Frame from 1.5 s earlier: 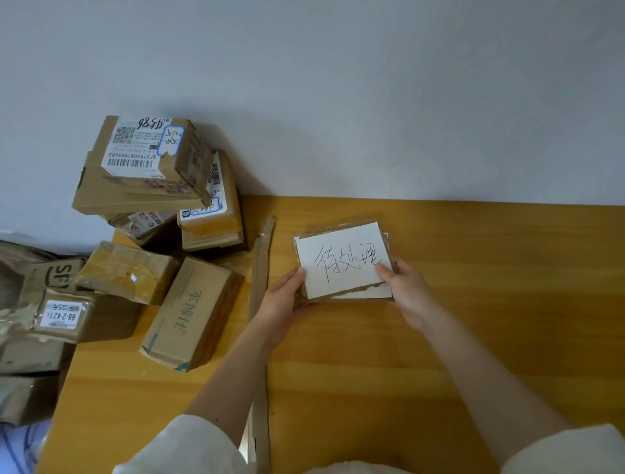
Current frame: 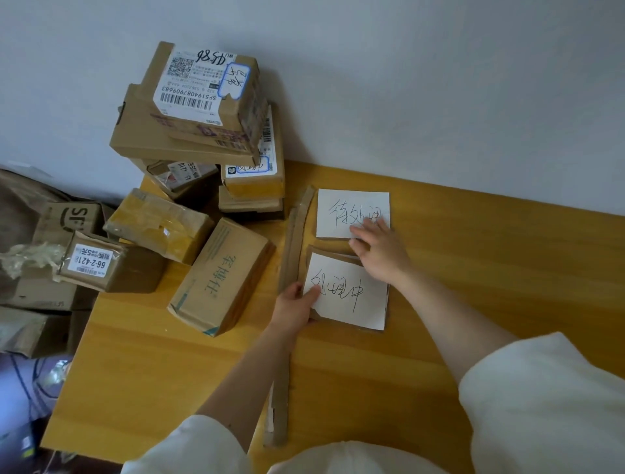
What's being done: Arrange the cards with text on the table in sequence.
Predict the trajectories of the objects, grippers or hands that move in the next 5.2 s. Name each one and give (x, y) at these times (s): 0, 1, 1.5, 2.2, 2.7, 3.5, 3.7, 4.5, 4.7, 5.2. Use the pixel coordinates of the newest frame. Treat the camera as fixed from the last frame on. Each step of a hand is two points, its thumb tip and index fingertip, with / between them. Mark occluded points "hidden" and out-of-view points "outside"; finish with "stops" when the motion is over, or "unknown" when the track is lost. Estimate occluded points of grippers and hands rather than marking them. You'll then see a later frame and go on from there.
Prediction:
white card marked 待处理: (353, 214) (350, 190) stops
white card marked 处理中: (347, 290) (343, 282) (346, 281) (393, 305) (434, 302) (465, 224) (453, 227) (443, 217) (446, 213) (450, 213)
left hand: (317, 284)/(316, 284) (312, 280)/(313, 278) (313, 290)/(314, 282) (335, 318)/(342, 311) (383, 316)/(379, 306) (388, 295)/(382, 288) (390, 294)/(386, 288) (389, 293)/(383, 286) stops
right hand: (352, 238)/(350, 227) (341, 210)/(343, 198) (383, 285)/(405, 276) (437, 331)/(442, 323) (483, 331)/(487, 330) (506, 253)/(504, 245) (495, 251)/(490, 242) (441, 239)/(438, 231) (440, 235)/(440, 228) (458, 231)/(460, 220)

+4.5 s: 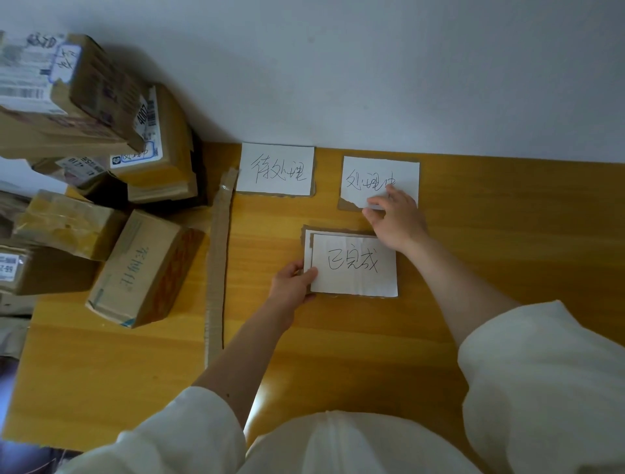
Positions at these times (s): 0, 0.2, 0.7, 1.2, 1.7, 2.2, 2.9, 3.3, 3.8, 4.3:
white card marked 已完成: (353, 265) (353, 264) (352, 260) (374, 260) (428, 275) (512, 251) (505, 230) (496, 203) (492, 182) (498, 181)
white card marked 异常件: hidden hidden hidden hidden (373, 274) (438, 288) (448, 284) (445, 270) (446, 258) (456, 248)
left hand: (314, 268)/(312, 262) (313, 268)/(310, 261) (313, 266)/(310, 260) (329, 271)/(329, 267) (369, 284)/(369, 282) (395, 283)/(388, 279) (405, 277)/(397, 273) (402, 264)/(398, 262) (403, 254)/(400, 252) (413, 254)/(409, 249)
right hand: (365, 207)/(369, 199) (366, 204)/(371, 196) (377, 197)/(384, 185) (403, 277)/(416, 265) (459, 297)/(471, 288) (555, 277)/(555, 268) (517, 247)/(519, 233) (483, 219)/(491, 206) (480, 197)/(487, 183) (506, 193)/(507, 181)

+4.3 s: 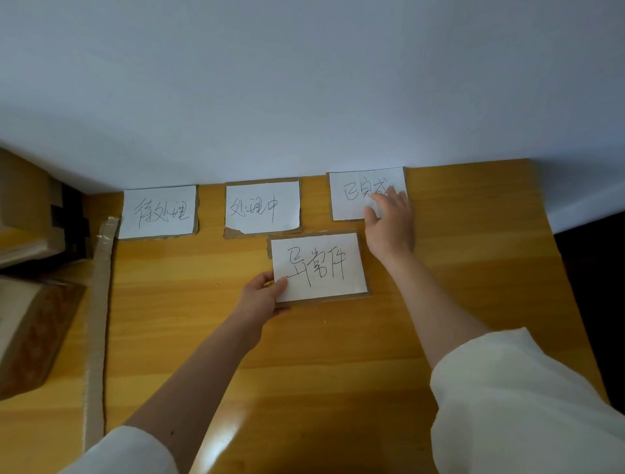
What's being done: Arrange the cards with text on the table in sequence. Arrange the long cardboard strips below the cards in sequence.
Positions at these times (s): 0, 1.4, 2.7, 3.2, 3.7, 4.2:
white card marked 异常件: (318, 267) (466, 259) (486, 188) (479, 190) stops
left hand: (284, 278)/(285, 273) (353, 288)/(340, 245) (355, 286)/(343, 234) (329, 285)/(327, 260) (206, 362)/(210, 349) (62, 428)/(57, 406)
right hand: (369, 205)/(373, 193) (436, 276)/(458, 261) (459, 203)/(472, 198) (424, 224)/(439, 210) (275, 322)/(278, 325) (135, 395)/(145, 394)

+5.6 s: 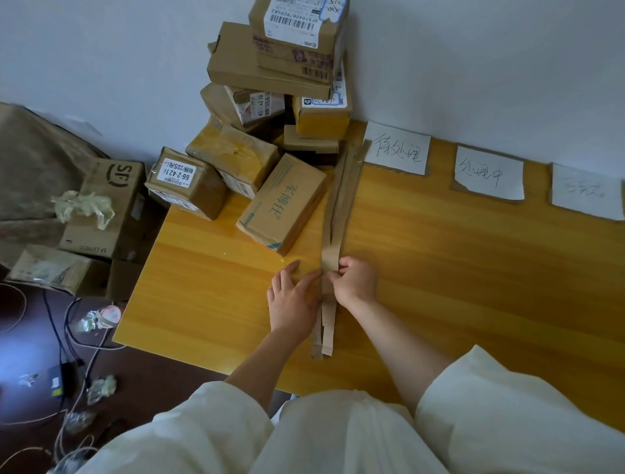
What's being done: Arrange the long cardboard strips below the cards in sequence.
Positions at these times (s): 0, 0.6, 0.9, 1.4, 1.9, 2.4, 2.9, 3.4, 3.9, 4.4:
long cardboard strip: (334, 246) (357, 252) (406, 256) (422, 274) (425, 269) (426, 264) stops
long cardboard strip: (329, 227) (329, 227) (329, 227) (329, 227) (329, 227) (329, 227) (329, 227) (331, 234) (336, 239) (395, 245)
left hand: (318, 295)/(317, 270) (321, 293)/(317, 270) (324, 282)/(323, 257) (376, 316)/(381, 277) (374, 319)/(382, 280) (374, 319)/(381, 280) (305, 286)/(301, 264) (306, 291)/(302, 272) (305, 292)/(302, 271) (300, 294)/(300, 268)
right hand: (330, 271)/(338, 262) (365, 271)/(368, 263) (411, 278)/(414, 270) (423, 295)/(431, 286) (420, 307)/(427, 281) (419, 302)/(428, 275) (362, 274)/(366, 268) (323, 270)/(342, 251) (336, 264)/(342, 258) (404, 267)/(402, 261)

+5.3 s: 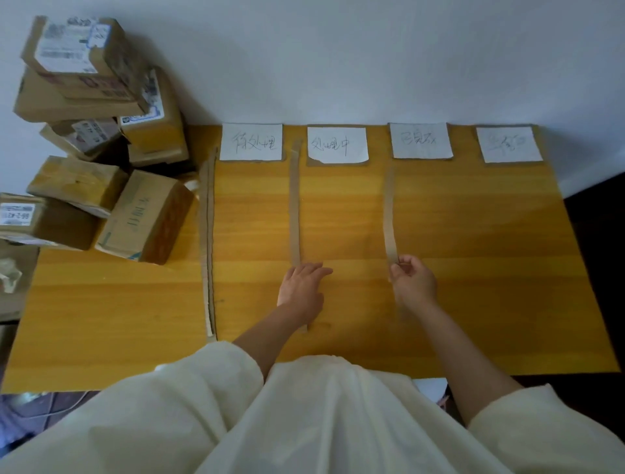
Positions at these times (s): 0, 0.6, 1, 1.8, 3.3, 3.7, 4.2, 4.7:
left hand: (319, 288)/(330, 262) (336, 298)/(340, 274) (340, 303)/(344, 277) (342, 301)/(344, 277) (177, 297)/(177, 272) (182, 292)/(180, 270) (182, 290)/(181, 269) (208, 287)/(205, 266)
right hand: (393, 264)/(393, 261) (396, 274)/(399, 268) (390, 290)/(389, 266) (388, 277)/(390, 256) (198, 258)/(214, 250) (193, 254)/(212, 244) (199, 255)/(210, 249) (208, 250)/(213, 244)

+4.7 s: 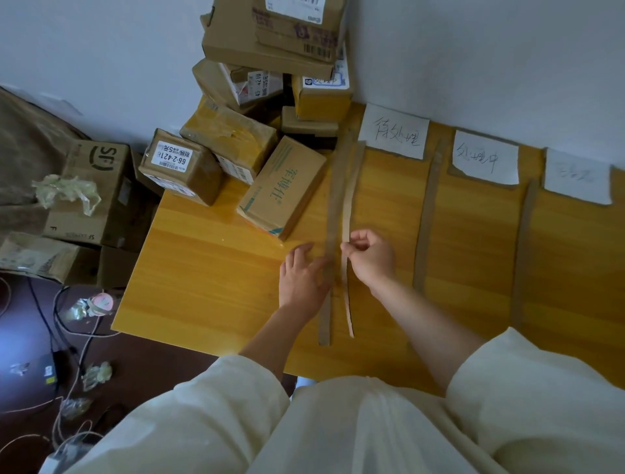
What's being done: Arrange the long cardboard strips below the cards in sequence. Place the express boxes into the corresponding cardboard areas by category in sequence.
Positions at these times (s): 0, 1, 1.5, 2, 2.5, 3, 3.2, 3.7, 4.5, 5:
long cardboard strip: (346, 237) (530, 299) outside outside (621, 328) (619, 306) (619, 303) (623, 278) stops
left hand: (331, 280)/(330, 256) (427, 290)/(425, 285) (555, 335)/(551, 312) (577, 366)/(576, 335) (571, 371)/(568, 342) (571, 367)/(565, 340) (570, 368)/(564, 341) (579, 354)/(571, 333) (382, 260)/(380, 253) (247, 199)/(245, 182)
right hand: (345, 242)/(349, 237) (537, 284)/(543, 275) outside outside (622, 349)/(621, 326) (622, 326)/(621, 304) (624, 324)/(622, 301) outside/(622, 320) (437, 274)/(434, 279) (321, 188)/(327, 184)

